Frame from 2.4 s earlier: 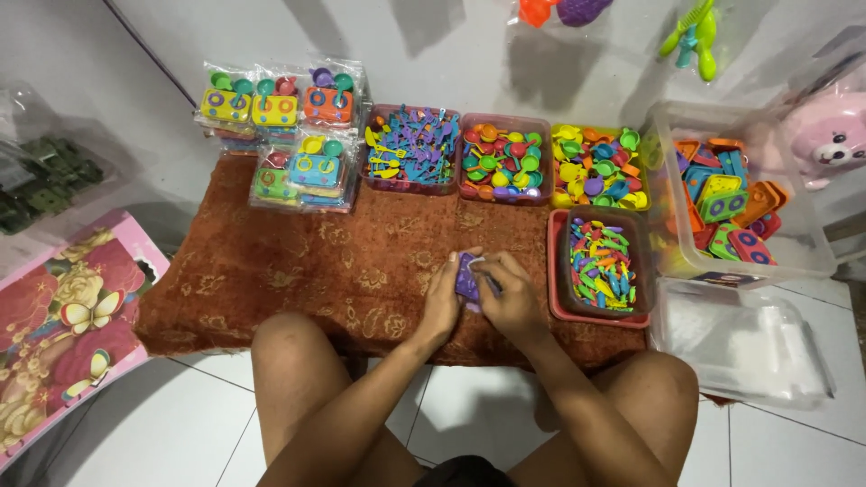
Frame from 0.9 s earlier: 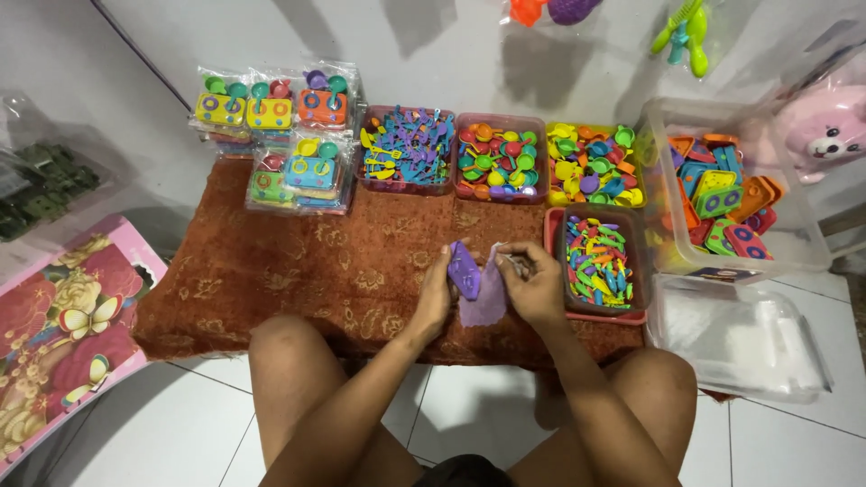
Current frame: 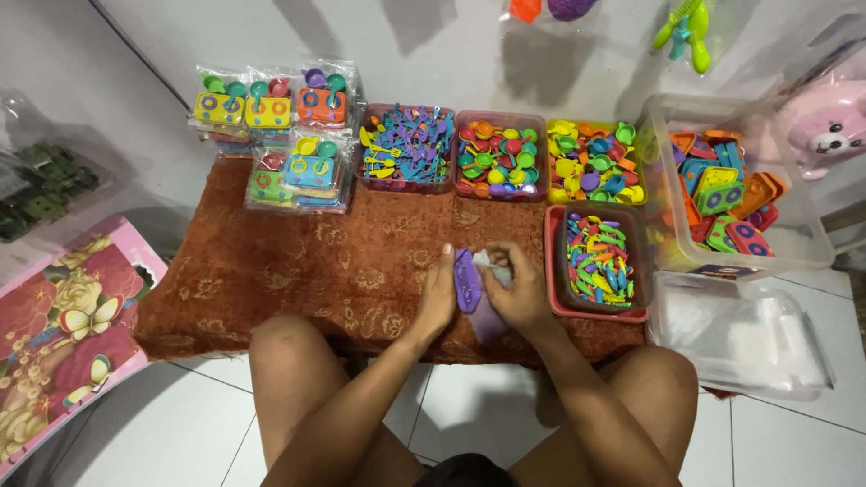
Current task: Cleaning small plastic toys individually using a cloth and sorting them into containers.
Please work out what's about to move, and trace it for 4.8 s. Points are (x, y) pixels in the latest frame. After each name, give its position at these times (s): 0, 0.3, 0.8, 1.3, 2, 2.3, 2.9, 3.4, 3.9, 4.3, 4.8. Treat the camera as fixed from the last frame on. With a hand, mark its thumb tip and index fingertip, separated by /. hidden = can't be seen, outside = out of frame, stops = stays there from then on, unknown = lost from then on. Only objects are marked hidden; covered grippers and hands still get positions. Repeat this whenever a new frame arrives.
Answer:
purple toy stove: (465, 280) (473, 292) (464, 282) (456, 273) (467, 276) (466, 274) (480, 261) (471, 260) (466, 265) (471, 280) (472, 268)
lilac and white cloth: (489, 300) (495, 281) (483, 283) (487, 323) (477, 338) (480, 341) (485, 317) (473, 321) (470, 326) (484, 302) (483, 306)
left hand: (449, 254)/(478, 267) (466, 256)/(489, 290) (452, 246)/(482, 270) (431, 243)/(468, 252) (462, 284)/(482, 253) (462, 277)/(482, 253) (480, 269)/(484, 252) (468, 264)/(475, 246) stops
right hand: (482, 272)/(486, 249) (480, 273)/(485, 251) (475, 287)/(473, 278) (478, 287)/(475, 275) (474, 288)/(474, 281) (473, 281)/(472, 275) (489, 265)/(498, 255) (474, 283)/(478, 275) (463, 294)/(470, 284) (488, 270)/(496, 261) (484, 270)/(492, 262)

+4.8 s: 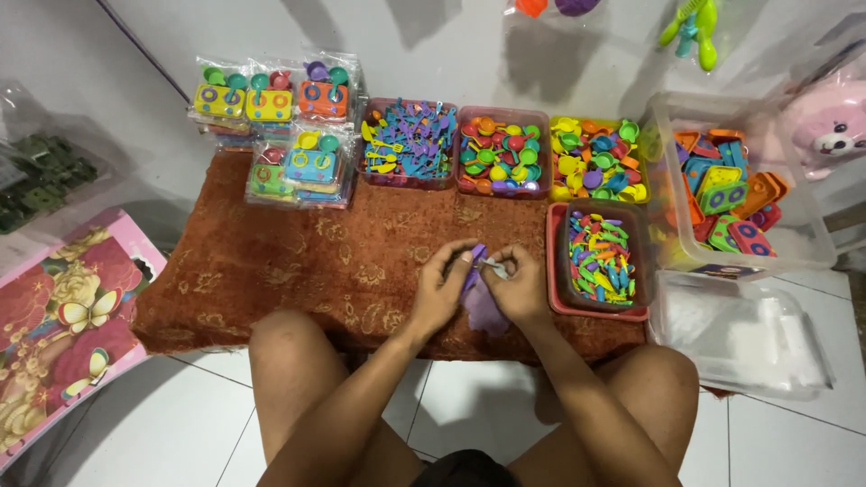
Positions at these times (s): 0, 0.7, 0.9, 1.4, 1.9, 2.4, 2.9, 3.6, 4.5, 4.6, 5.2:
purple toy stove: (474, 265) (484, 285) (480, 294) (465, 271) (452, 257) (471, 262) (469, 267) (461, 251) (463, 257) (462, 257) (474, 269)
lilac and white cloth: (484, 303) (500, 275) (507, 308) (487, 282) (484, 269) (490, 292) (484, 300) (487, 287) (490, 298) (491, 298) (500, 287)
left hand: (468, 256)/(477, 243) (483, 260)/(488, 247) (487, 271)/(489, 270) (464, 235)/(474, 253) (429, 223)/(456, 242) (464, 239)/(482, 259) (466, 240)/(479, 262) (443, 231)/(471, 247) (439, 239)/(466, 231) (436, 238)/(465, 230) (466, 252)/(484, 252)
right hand: (486, 267)/(494, 260) (505, 257)/(500, 247) (488, 260)/(492, 251) (477, 276)/(475, 253) (484, 267)/(492, 256) (490, 275)/(482, 246) (490, 270)/(496, 267) (490, 271)/(489, 254) (489, 279)/(482, 270) (489, 279)/(481, 270) (489, 272)/(485, 265)

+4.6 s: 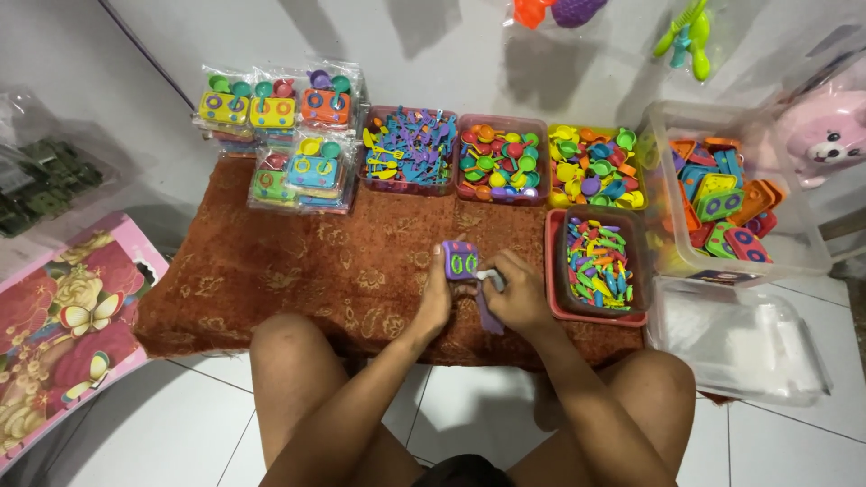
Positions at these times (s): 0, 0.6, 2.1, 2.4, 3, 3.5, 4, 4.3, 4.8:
left hand: (434, 242)/(463, 234) (464, 256)/(482, 257) (454, 250)/(471, 249) (464, 255)/(482, 259) (467, 248)/(491, 258) (445, 247)/(469, 237) (446, 246)/(471, 239) (450, 246)/(473, 237) (458, 251)/(479, 245)

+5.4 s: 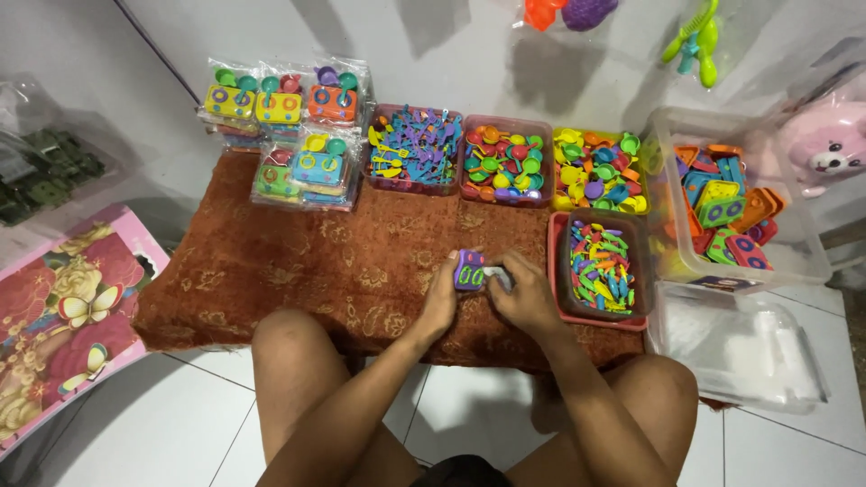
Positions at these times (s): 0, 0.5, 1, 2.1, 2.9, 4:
lilac and white cloth: (497, 281) (493, 288) (486, 308) (484, 284) (486, 302) (496, 301)
left hand: (457, 250)/(479, 248) (455, 248)/(477, 245) (431, 240)/(464, 235) (465, 260)/(480, 266) (458, 251)/(480, 252) (443, 252)/(472, 252)

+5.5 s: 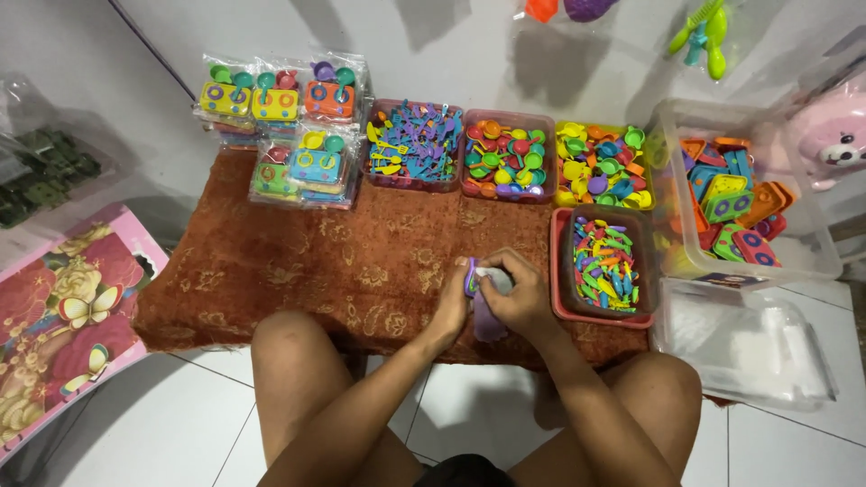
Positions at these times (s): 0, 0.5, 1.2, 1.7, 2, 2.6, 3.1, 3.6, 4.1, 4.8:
purple toy stove: (471, 279) (466, 269) (467, 268) (459, 264) (465, 266) (473, 269) (479, 288) (474, 287) (459, 262) (450, 285)
lilac and white cloth: (489, 306) (491, 299) (484, 267) (480, 257) (480, 264) (485, 265) (489, 280) (478, 267) (472, 277) (471, 262)
left hand: (469, 259)/(481, 261) (446, 250)/(477, 243) (462, 248)/(481, 238) (459, 247)/(483, 244) (469, 263)/(485, 249) (470, 254)/(487, 258) (476, 271)/(491, 276) (472, 273)/(481, 278) (456, 256)/(466, 250) (445, 253)/(462, 268)
right hand: (485, 279)/(483, 273) (483, 271)/(499, 256) (480, 272)/(487, 249) (461, 283)/(469, 258) (460, 289)/(470, 248) (473, 280)/(478, 244) (480, 277)/(480, 252) (459, 315)/(473, 243) (471, 294)/(463, 276) (460, 292)/(451, 261)

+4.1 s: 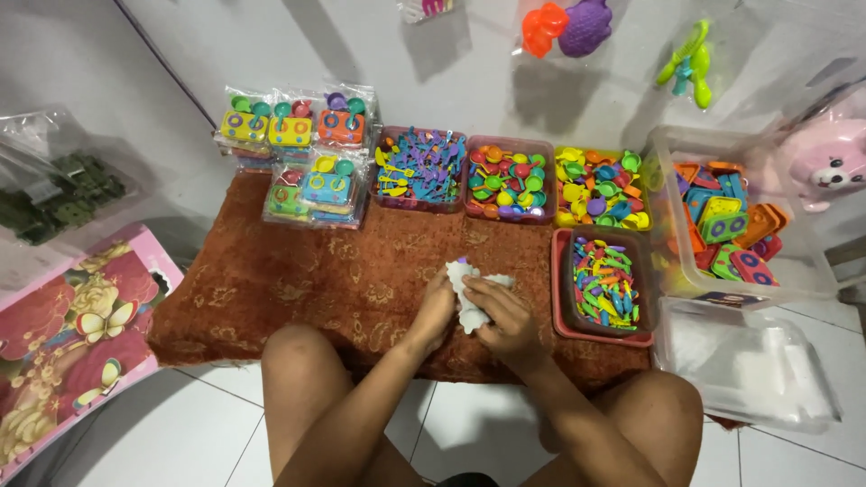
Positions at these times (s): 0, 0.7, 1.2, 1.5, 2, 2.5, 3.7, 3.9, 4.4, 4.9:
purple toy stove: (459, 280) (450, 302) hidden hidden hidden (450, 305) (446, 291) (447, 287) (442, 286) (451, 302)
lilac and white cloth: (471, 294) (470, 279) (450, 297) (456, 296) (451, 298) (462, 298) (460, 294) stops
left hand: (456, 273)/(465, 268) (445, 271)/(461, 286) (427, 268)/(451, 279) (424, 253)/(464, 265) (404, 252)/(458, 263) (418, 253)/(452, 272) (424, 251)/(459, 263) (416, 252)/(457, 257) (406, 253)/(449, 254) (416, 261)/(453, 270)
right hand: (470, 310)/(462, 292) (460, 308)/(451, 277) (447, 323)/(434, 291) (464, 306)/(440, 298) (462, 325)/(432, 303) (479, 315)/(447, 285) (457, 305)/(445, 277) (463, 295)/(457, 266) (459, 306)/(449, 274) (454, 312)/(441, 286)

